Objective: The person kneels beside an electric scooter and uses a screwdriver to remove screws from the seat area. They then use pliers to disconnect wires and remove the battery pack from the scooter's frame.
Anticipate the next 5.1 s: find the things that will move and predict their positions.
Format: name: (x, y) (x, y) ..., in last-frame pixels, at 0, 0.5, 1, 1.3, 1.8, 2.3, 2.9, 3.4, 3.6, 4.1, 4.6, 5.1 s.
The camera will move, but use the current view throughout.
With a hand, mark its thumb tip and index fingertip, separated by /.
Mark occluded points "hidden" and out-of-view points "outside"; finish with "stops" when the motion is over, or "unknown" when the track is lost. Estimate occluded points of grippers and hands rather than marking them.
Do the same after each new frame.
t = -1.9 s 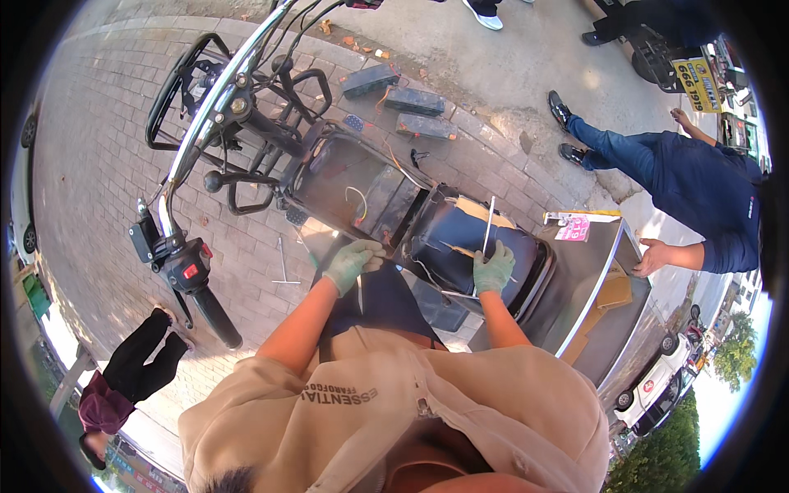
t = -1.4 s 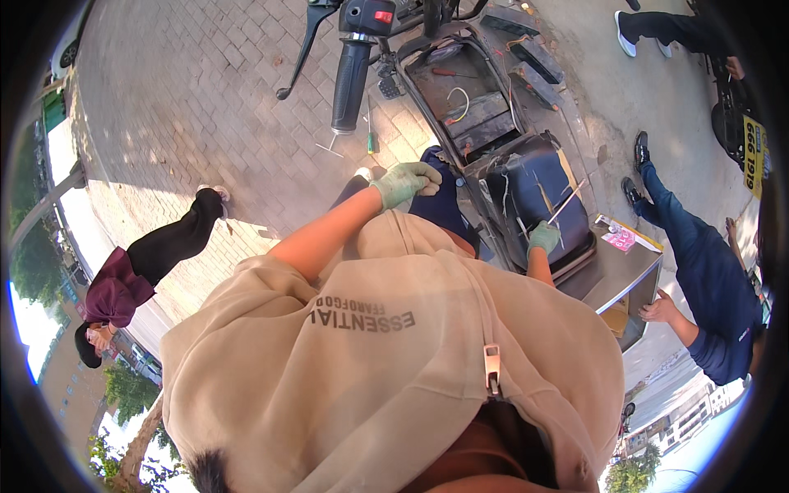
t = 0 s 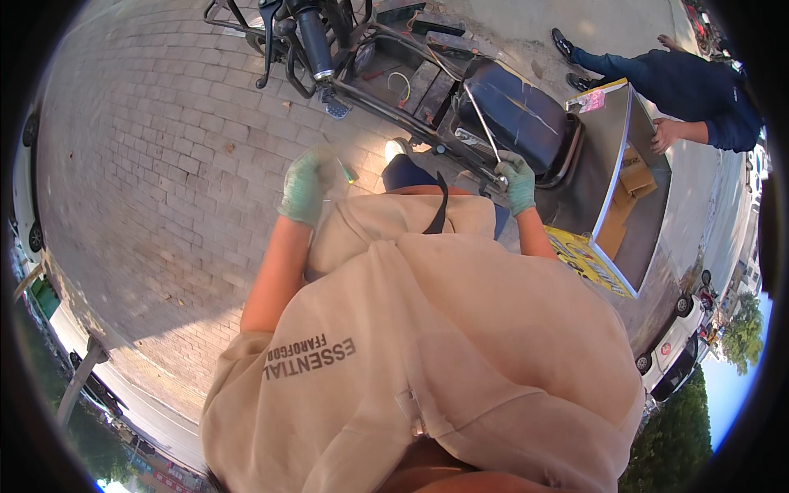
metal T-handle socket wrench: (485, 129) (513, 121) (507, 100) (492, 93) (489, 97) (488, 95) (507, 79) (483, 108) (485, 108) (492, 116) (480, 112) (476, 110)
left hand: (323, 154)/(335, 152) (348, 52)/(365, 52) (348, 15)/(355, 12) (355, 21)/(357, 16) (348, 24)/(354, 18) (353, 19)/(357, 16) stops
right hand: (501, 163)/(499, 154) (536, 141)/(528, 141) (537, 116)/(525, 118) (516, 102)/(505, 105) (512, 111)/(501, 112) (515, 100)/(499, 107) (530, 94)/(516, 94) (502, 117)/(497, 114) (505, 119)/(500, 116) (526, 128)/(513, 129) (514, 110)/(501, 120) (507, 107)/(494, 117)

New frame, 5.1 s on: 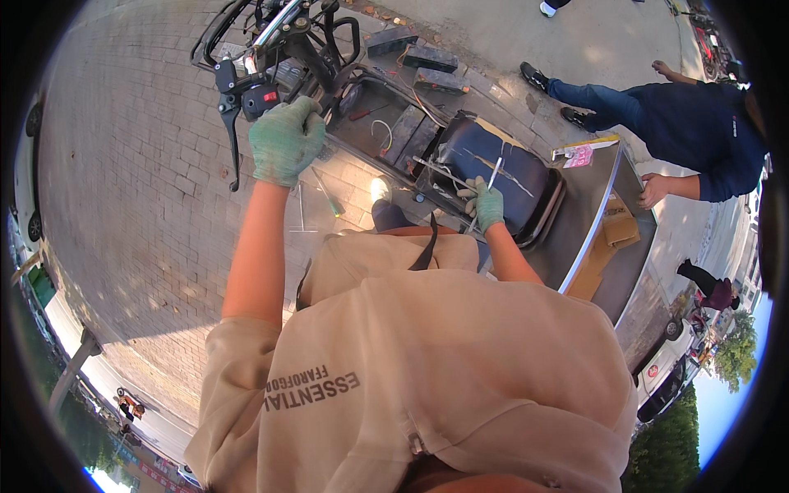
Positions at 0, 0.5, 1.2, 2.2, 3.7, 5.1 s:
metal T-handle socket wrench: (449, 176) (469, 138) (442, 126) (403, 230) (230, 133) outside
left hand: (314, 114)/(314, 109) (310, 116)/(313, 112) (312, 116)/(312, 116) (235, 250)/(243, 231) (145, 105)/(150, 100) unknown
right hand: (480, 175)/(467, 182) (491, 152)/(479, 150) (463, 135)/(455, 135) (416, 232)/(413, 227) (220, 141)/(229, 148) outside

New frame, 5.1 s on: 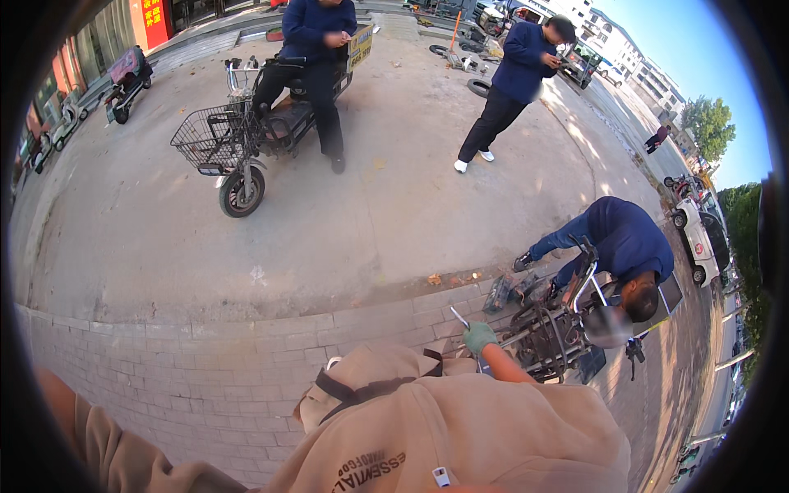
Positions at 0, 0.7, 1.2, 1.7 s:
metal T-handle socket wrench: (461, 319) (469, 262) (494, 210) (522, 186)
left hand: (298, 321)/(302, 345) (403, 224)/(402, 232) (458, 203)/(462, 205) (515, 169)/(513, 174)
right hand: (463, 331)/(466, 332) (466, 270)/(460, 276) (505, 226)/(498, 232) (535, 188)/(528, 193)

